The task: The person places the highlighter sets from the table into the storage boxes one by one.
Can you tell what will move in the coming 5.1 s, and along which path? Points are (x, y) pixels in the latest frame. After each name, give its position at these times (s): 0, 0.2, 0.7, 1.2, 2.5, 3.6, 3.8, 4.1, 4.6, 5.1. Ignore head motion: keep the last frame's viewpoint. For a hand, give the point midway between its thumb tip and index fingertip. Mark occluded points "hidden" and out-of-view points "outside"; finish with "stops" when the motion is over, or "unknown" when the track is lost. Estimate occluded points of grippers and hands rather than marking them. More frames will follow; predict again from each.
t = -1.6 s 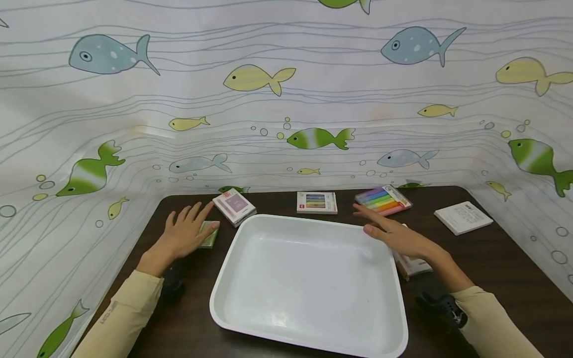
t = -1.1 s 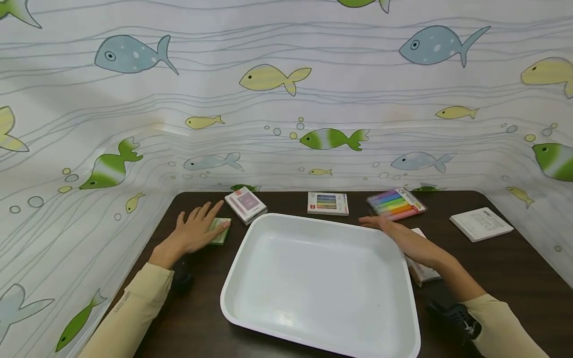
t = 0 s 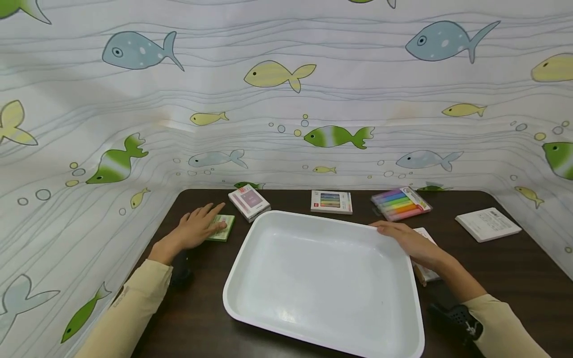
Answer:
green panda highlighter box: (217, 228) (217, 228) (217, 228) (217, 228) (210, 227) (209, 226) (208, 226) stops
left hand: (218, 214) (216, 218) (207, 219) (192, 219) (197, 224) (198, 221) (197, 221) (197, 222) (191, 222) (190, 226)

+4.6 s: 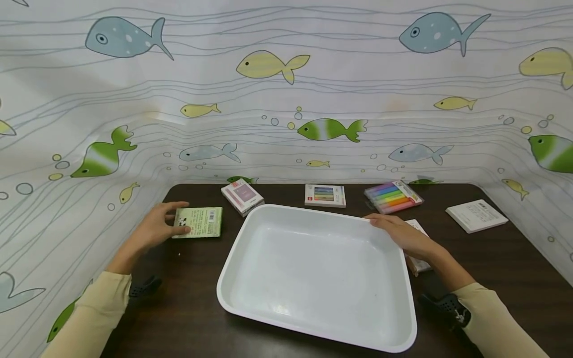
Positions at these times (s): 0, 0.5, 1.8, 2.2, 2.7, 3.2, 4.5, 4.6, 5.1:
green panda highlighter box: (198, 222) (197, 223) (198, 217) (201, 215) (206, 209) (217, 211) (247, 233) (250, 237) (262, 246)
left hand: (182, 218) (182, 221) (177, 210) (179, 207) (184, 201) (196, 203) (227, 224) (230, 227) (242, 236)

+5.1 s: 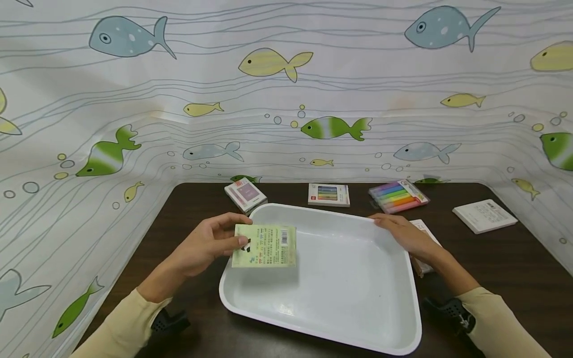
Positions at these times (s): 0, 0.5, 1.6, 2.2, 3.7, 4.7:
green panda highlighter box: (264, 246) (271, 255) (286, 273) stops
left hand: (244, 236) (251, 246) (257, 244) (250, 225) (233, 187) (235, 195)

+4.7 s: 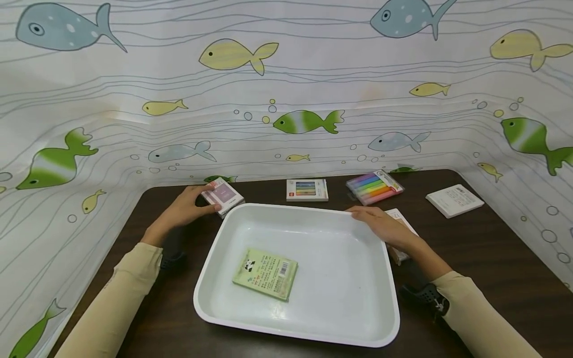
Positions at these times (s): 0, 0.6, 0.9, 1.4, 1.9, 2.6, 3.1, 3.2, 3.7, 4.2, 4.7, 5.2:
white and purple highlighter box: (222, 196) (222, 192) (224, 194) (224, 194) (224, 194) (223, 190) (219, 186) (218, 185) (216, 177) (233, 179) (251, 193) (269, 212)
left hand: (209, 197) (206, 193) (206, 193) (207, 191) (206, 191) (203, 186) (199, 182) (198, 181) (194, 173) (210, 175) (230, 188) (248, 204)

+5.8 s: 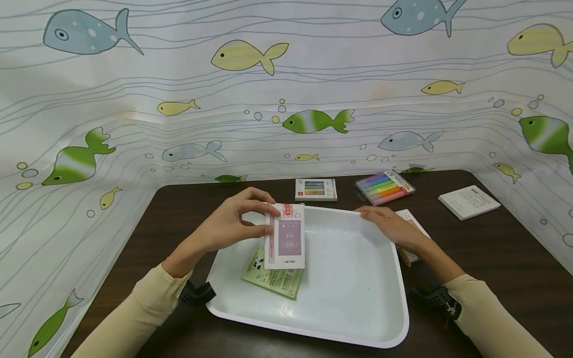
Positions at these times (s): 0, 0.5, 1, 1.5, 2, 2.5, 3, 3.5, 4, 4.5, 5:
white and purple highlighter box: (285, 236) (285, 248) (283, 257) (274, 262) (265, 275) stops
left hand: (268, 226) (271, 237) (269, 246) (258, 253) (260, 249) (251, 211) (244, 209) (236, 215) (235, 216) stops
right hand: (354, 214) (355, 213) (355, 214) (355, 214) (356, 213) (356, 213) (354, 213) (356, 213) (355, 215) (355, 214) (368, 203)

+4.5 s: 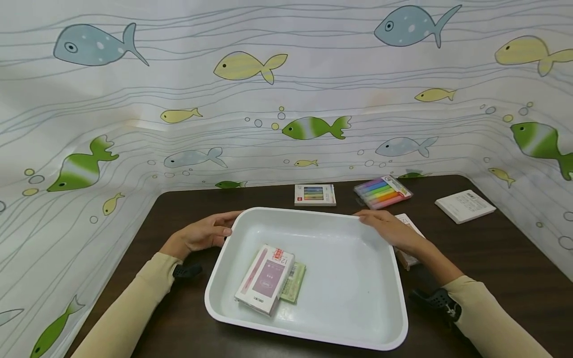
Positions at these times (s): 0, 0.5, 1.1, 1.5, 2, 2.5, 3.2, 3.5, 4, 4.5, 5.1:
white highlighter box with printed text: (465, 206) (465, 206) (465, 206) (465, 206) (465, 206) (465, 206) (464, 206) (464, 202) (462, 197) (461, 191) (449, 174)
right hand: (353, 218) (366, 206) (403, 188) (436, 185) (466, 191) (475, 200) (477, 203) (478, 202) (478, 192) (477, 182) (467, 166)

